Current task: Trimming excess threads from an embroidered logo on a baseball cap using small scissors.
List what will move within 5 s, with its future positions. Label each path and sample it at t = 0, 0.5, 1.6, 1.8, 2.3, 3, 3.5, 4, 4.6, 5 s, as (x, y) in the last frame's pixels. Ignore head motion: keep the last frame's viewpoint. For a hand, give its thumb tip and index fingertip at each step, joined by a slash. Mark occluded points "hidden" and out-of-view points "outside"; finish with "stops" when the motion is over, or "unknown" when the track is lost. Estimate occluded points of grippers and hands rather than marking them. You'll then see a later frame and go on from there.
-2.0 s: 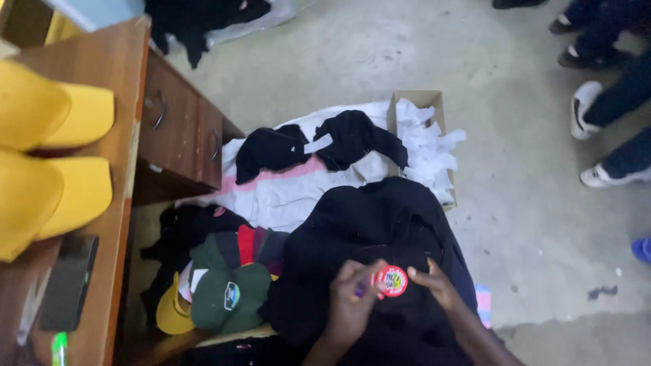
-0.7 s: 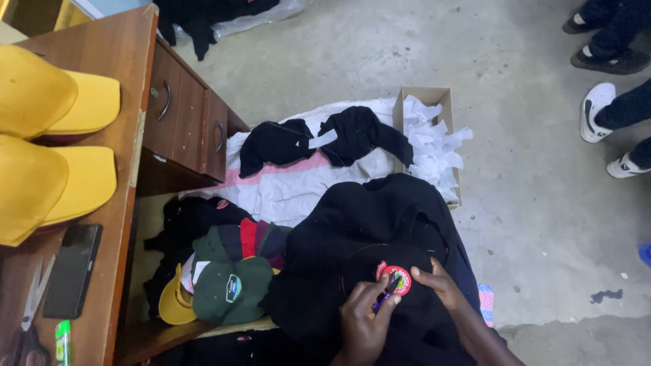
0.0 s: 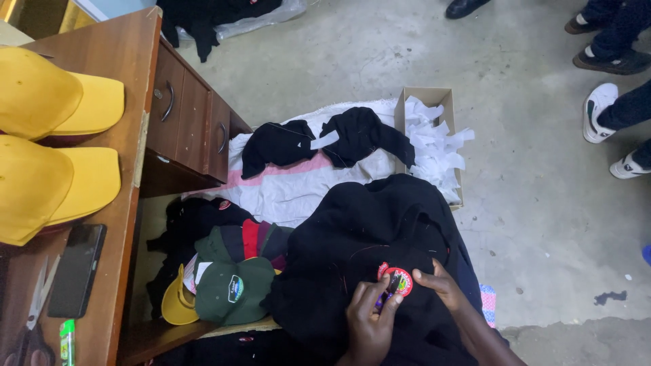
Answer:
purple thread snips: (387, 294) (386, 294) (391, 296) (391, 296) (389, 296) (384, 297) (383, 294) (391, 301) (382, 279) (383, 275)
left hand: (399, 298)/(390, 280) (401, 292)/(394, 280) (397, 299)/(395, 279) (401, 299)/(396, 279) (401, 299)/(395, 279) (396, 293)/(392, 278) (401, 293)/(392, 277) (405, 303)/(398, 282) (396, 292)/(399, 274) (396, 289)/(403, 274)
right hand: (416, 273)/(406, 266) (419, 275)/(422, 257) (418, 273)/(414, 257) (417, 274)/(411, 267) (417, 273)/(409, 260) (415, 275)/(409, 267) (415, 278)/(407, 268) (417, 274)/(410, 260) (419, 271)/(426, 261) (419, 271)/(410, 261)

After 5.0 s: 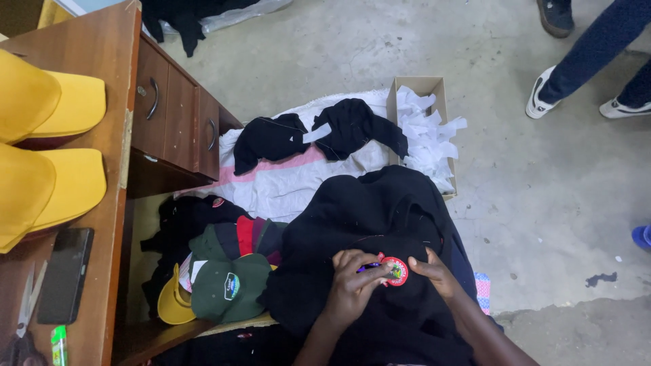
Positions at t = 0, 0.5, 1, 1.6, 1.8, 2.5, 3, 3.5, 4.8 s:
purple thread snips: (373, 267) (375, 268) (374, 269) (372, 273) (368, 277) stops
left hand: (387, 281)/(394, 266) (386, 277)/(390, 269) (387, 276)/(392, 267) (378, 283)/(381, 267) stops

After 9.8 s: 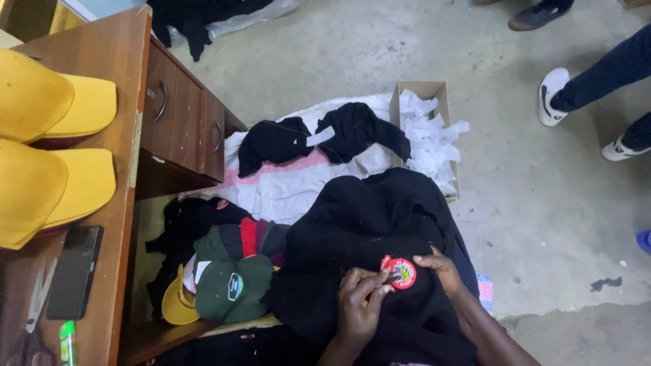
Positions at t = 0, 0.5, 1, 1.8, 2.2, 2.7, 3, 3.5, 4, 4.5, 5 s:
right hand: (419, 264)/(414, 253) (419, 264)/(412, 255) (420, 255)/(410, 248) (422, 255)/(411, 249) (431, 253)/(411, 249) (416, 267)/(401, 252) stops

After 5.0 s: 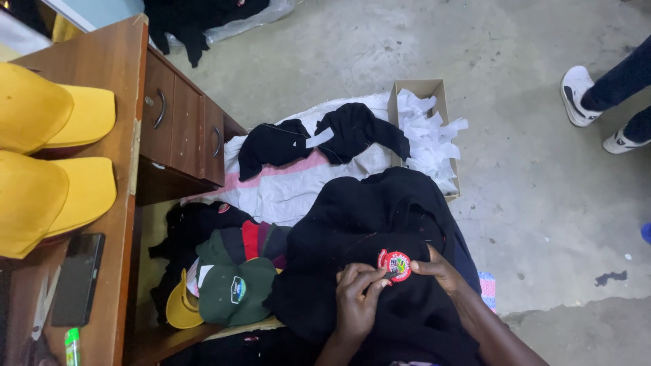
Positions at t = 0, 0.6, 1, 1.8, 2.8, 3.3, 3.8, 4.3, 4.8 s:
left hand: (387, 284)/(387, 272) (395, 287)/(395, 270) (392, 291)/(394, 273) (396, 283)/(398, 269) stops

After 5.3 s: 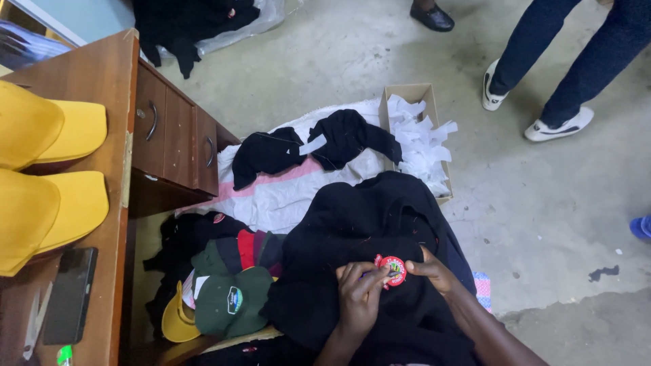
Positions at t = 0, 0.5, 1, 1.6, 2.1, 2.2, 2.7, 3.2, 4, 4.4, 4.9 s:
purple thread snips: (375, 274) (369, 290) (369, 291) (378, 297) (372, 293) (374, 296) (378, 298) stops
left hand: (387, 280)/(390, 269) (388, 295)/(387, 276) (383, 292)/(380, 273) (392, 300)/(381, 280) (386, 297)/(379, 280) (388, 297)/(379, 281) (394, 299)/(385, 283) stops

